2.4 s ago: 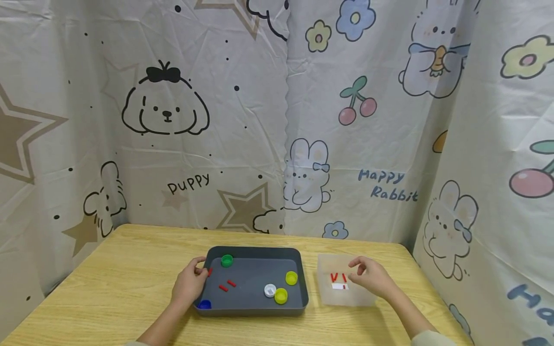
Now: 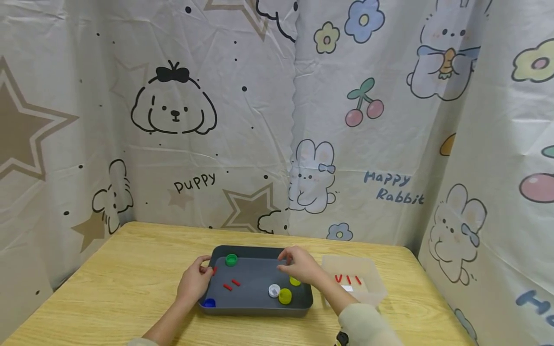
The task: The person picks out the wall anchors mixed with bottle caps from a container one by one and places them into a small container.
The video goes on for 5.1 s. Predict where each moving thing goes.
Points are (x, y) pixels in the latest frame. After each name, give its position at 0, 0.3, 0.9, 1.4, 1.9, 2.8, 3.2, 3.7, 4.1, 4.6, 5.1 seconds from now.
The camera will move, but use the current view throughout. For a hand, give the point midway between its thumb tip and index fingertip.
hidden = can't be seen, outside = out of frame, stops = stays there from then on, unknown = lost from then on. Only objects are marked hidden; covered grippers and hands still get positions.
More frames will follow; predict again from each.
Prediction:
red wall anchor: (235, 283) (235, 283) (235, 283) (235, 283) (234, 282) (240, 278) (250, 272) (263, 267) (273, 264) (290, 261) (304, 260)
right hand: (278, 262) (269, 265) (250, 273) (238, 280) (236, 280) (242, 278) (250, 273) (263, 267) (273, 263) (289, 260) (304, 259)

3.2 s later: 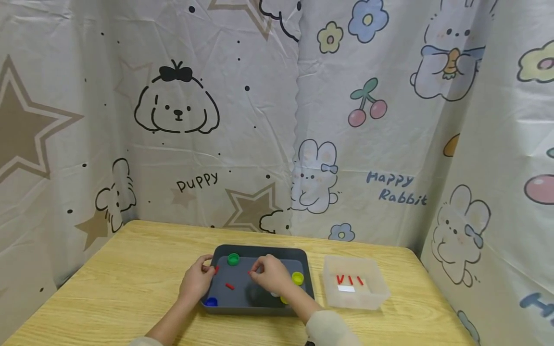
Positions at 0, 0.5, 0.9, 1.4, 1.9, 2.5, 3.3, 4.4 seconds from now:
red wall anchor: (252, 272) (265, 267) (275, 264) (292, 261) (306, 260) (323, 262) (344, 273) (348, 274)
right hand: (252, 272) (265, 267) (275, 263) (291, 260) (306, 259) (323, 261) (344, 272) (346, 273)

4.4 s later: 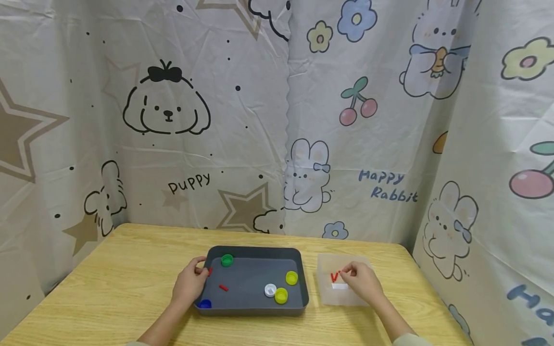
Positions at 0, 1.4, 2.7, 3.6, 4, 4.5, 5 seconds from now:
red wall anchor: (341, 272) (335, 287) stops
right hand: (340, 271) (308, 255) (258, 265) (230, 282) (225, 284) (227, 285) (230, 284)

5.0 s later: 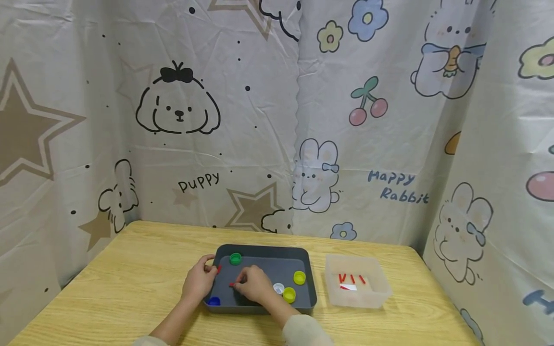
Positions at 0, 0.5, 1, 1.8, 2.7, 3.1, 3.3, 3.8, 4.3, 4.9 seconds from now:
red wall anchor: (233, 284) (241, 282) (248, 278) (270, 269) (296, 263) (307, 261) (313, 260) (325, 260) (338, 263) (351, 269)
right hand: (238, 282) (245, 281) (252, 277) (272, 268) (297, 262) (309, 260) (313, 260) (326, 260) (339, 264) (352, 270)

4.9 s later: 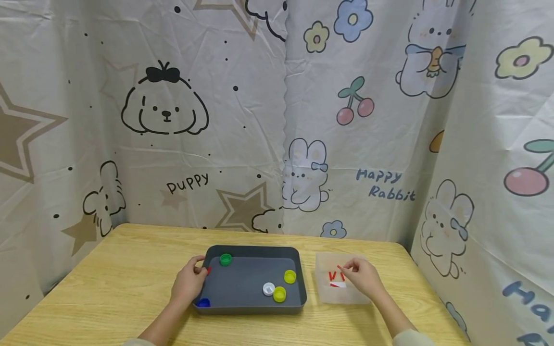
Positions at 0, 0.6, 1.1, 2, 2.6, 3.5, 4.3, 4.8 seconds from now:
red wall anchor: (340, 267) (341, 268) (337, 278) stops
right hand: (341, 268) (341, 269) (340, 267) (322, 257) (300, 252) (245, 264) (218, 269) (212, 269)

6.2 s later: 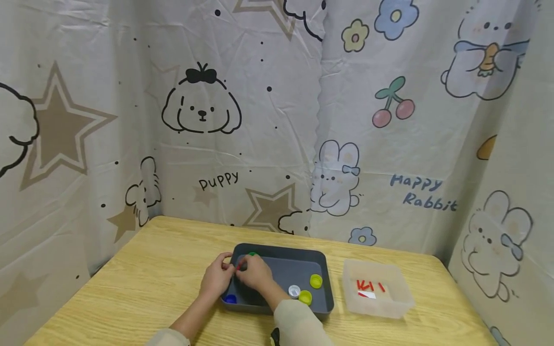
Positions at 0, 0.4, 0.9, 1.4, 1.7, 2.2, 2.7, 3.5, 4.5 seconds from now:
red wall anchor: (239, 266) (246, 265) (252, 263) (260, 262) (266, 262) (276, 264) (289, 264) (309, 264) (343, 264)
right hand: (239, 267) (245, 267) (250, 266) (259, 264) (265, 264) (275, 265) (287, 264) (307, 264) (340, 264)

